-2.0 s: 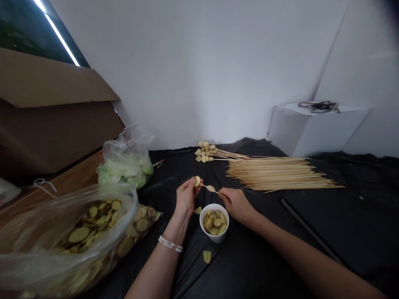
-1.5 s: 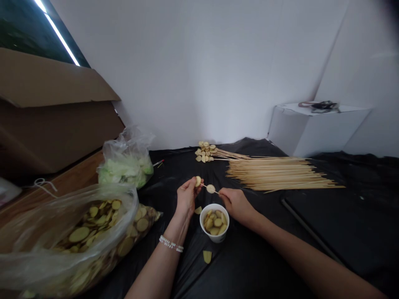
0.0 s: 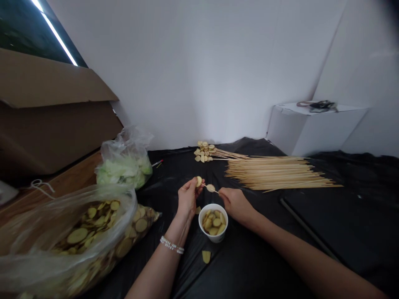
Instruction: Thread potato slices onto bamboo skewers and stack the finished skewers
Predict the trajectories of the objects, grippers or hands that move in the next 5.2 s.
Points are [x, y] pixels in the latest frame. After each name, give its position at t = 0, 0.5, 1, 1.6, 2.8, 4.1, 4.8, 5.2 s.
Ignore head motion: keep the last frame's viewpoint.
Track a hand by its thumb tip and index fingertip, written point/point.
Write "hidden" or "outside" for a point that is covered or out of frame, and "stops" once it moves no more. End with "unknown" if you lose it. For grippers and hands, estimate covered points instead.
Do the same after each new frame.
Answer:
round potato slice: [198, 181] [199, 181] [202, 182] [203, 179] stops
white paper cup of potato slices: [213, 223] [213, 223] [213, 223] [213, 223] [213, 223] [209, 222] [208, 201] [212, 199]
left hand: [199, 177]/[201, 179] [198, 178]/[200, 180] [202, 177]/[205, 179] [190, 174]/[203, 177] [215, 213]/[216, 214] [209, 218]/[215, 217] [215, 200]/[208, 205] unknown
right hand: [220, 195]/[219, 202] [221, 195]/[219, 201] [217, 195]/[215, 201] [221, 190]/[218, 192] [223, 188]/[221, 190] stops

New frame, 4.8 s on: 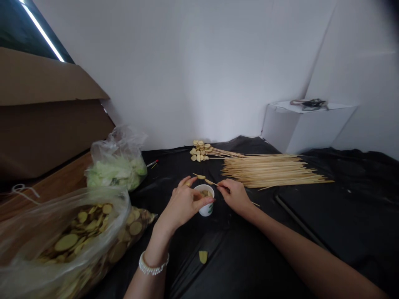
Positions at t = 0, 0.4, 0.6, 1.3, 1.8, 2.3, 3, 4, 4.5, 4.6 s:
bamboo skewer: [226, 189] [226, 189] [226, 189] [228, 181] [226, 184] stops
round potato slice: [209, 182] [209, 181] [209, 181] [214, 173] [210, 178] stops
round potato slice: [201, 177] [201, 176] [201, 177] [207, 167] [201, 174] [200, 175] stops
right hand: [219, 187]/[216, 189] [220, 187]/[216, 188] [220, 187]/[217, 189] [224, 181]/[221, 181] [221, 183]/[218, 183] stops

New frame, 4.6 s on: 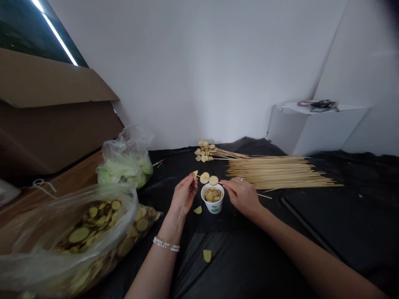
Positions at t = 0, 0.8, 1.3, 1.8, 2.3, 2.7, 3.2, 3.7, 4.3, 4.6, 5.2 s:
bamboo skewer: [234, 186] [231, 186] [231, 187] [232, 188] [230, 184] [228, 181] [233, 175] [225, 160] [220, 155] [222, 153] hidden
round potato slice: [213, 180] [210, 180] [210, 181] [210, 181] [211, 176] [208, 175] [215, 169] [212, 158] hidden hidden hidden
round potato slice: [204, 178] [201, 178] [201, 179] [202, 179] [202, 173] [200, 173] [208, 165] [206, 157] hidden hidden hidden
half potato slice: [195, 174] [193, 174] [194, 176] [195, 175] [196, 171] [193, 172] [203, 164] [201, 155] hidden hidden hidden
left hand: [194, 175]/[195, 175] [193, 174]/[193, 174] [195, 175]/[195, 175] [197, 176]/[197, 176] [197, 175]/[198, 178] [198, 177]/[196, 178] [208, 185]/[208, 184] [208, 187]/[209, 186] [206, 183]/[209, 185] [206, 183]/[208, 185] [200, 182]/[195, 173]
right hand: [226, 186]/[220, 183] [226, 186]/[222, 186] [227, 187]/[223, 189] [228, 188]/[223, 189] [226, 184]/[222, 185] [229, 183]/[224, 182] [235, 176]/[231, 176] [230, 161]/[226, 163] [221, 155]/[219, 156] [221, 154]/[220, 156] [267, 167]/[262, 169]

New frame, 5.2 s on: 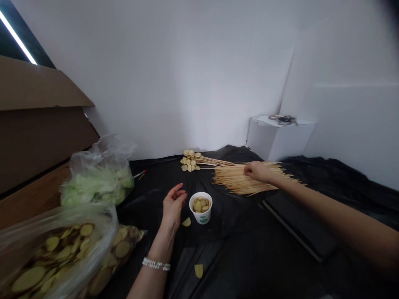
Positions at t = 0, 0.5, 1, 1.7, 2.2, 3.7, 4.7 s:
white paper cup of potato slices: [201, 208] [201, 208] [201, 208] [201, 208] [201, 208] [207, 208] [210, 210]
bamboo skewer: hidden hidden [251, 188] [237, 200] [229, 203] stops
left hand: [189, 193]/[183, 184] [187, 189]/[183, 184] [187, 187]/[184, 183] [196, 190]/[197, 193] [192, 197]/[192, 200] [205, 199]/[199, 199] [211, 209]/[215, 209]
right hand: [249, 174]/[245, 176] [242, 181]/[243, 183] [234, 183]/[229, 181] [218, 191]/[210, 187] [208, 198]/[205, 197] [215, 197]/[211, 202] [214, 197]/[209, 201]

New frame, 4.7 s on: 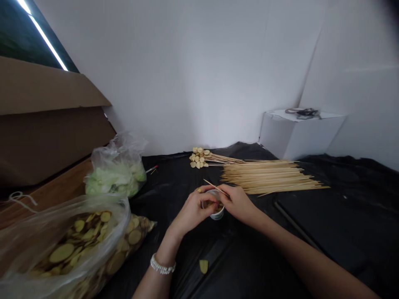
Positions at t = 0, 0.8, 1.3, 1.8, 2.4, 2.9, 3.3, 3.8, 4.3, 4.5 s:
bamboo skewer: [236, 200] [237, 196] [239, 199] [239, 197] [241, 195] [242, 197] [242, 198] [245, 200] [241, 199] [241, 198]
small potato slice: hidden [210, 197] [210, 193] [203, 185] [199, 183] [196, 182] [198, 182] [199, 184] [198, 182] [197, 182]
pale potato slice: hidden hidden [214, 194] [213, 194] [217, 203] stops
left hand: [217, 206]/[221, 207] [212, 193]/[212, 192] [214, 196]/[213, 190] [204, 187]/[204, 183] [199, 186]/[198, 178] [195, 183]/[195, 179] [197, 184]/[196, 180] [199, 186]/[199, 182] [197, 184]/[199, 183] [197, 183]/[197, 181]
right hand: [221, 194]/[215, 198] [220, 188]/[219, 195] [217, 195]/[219, 200] [219, 194]/[222, 199] [221, 191]/[215, 186] [222, 194]/[214, 189] [222, 194]/[215, 188] [223, 196]/[215, 191] [220, 194]/[215, 190] [221, 193]/[217, 193]

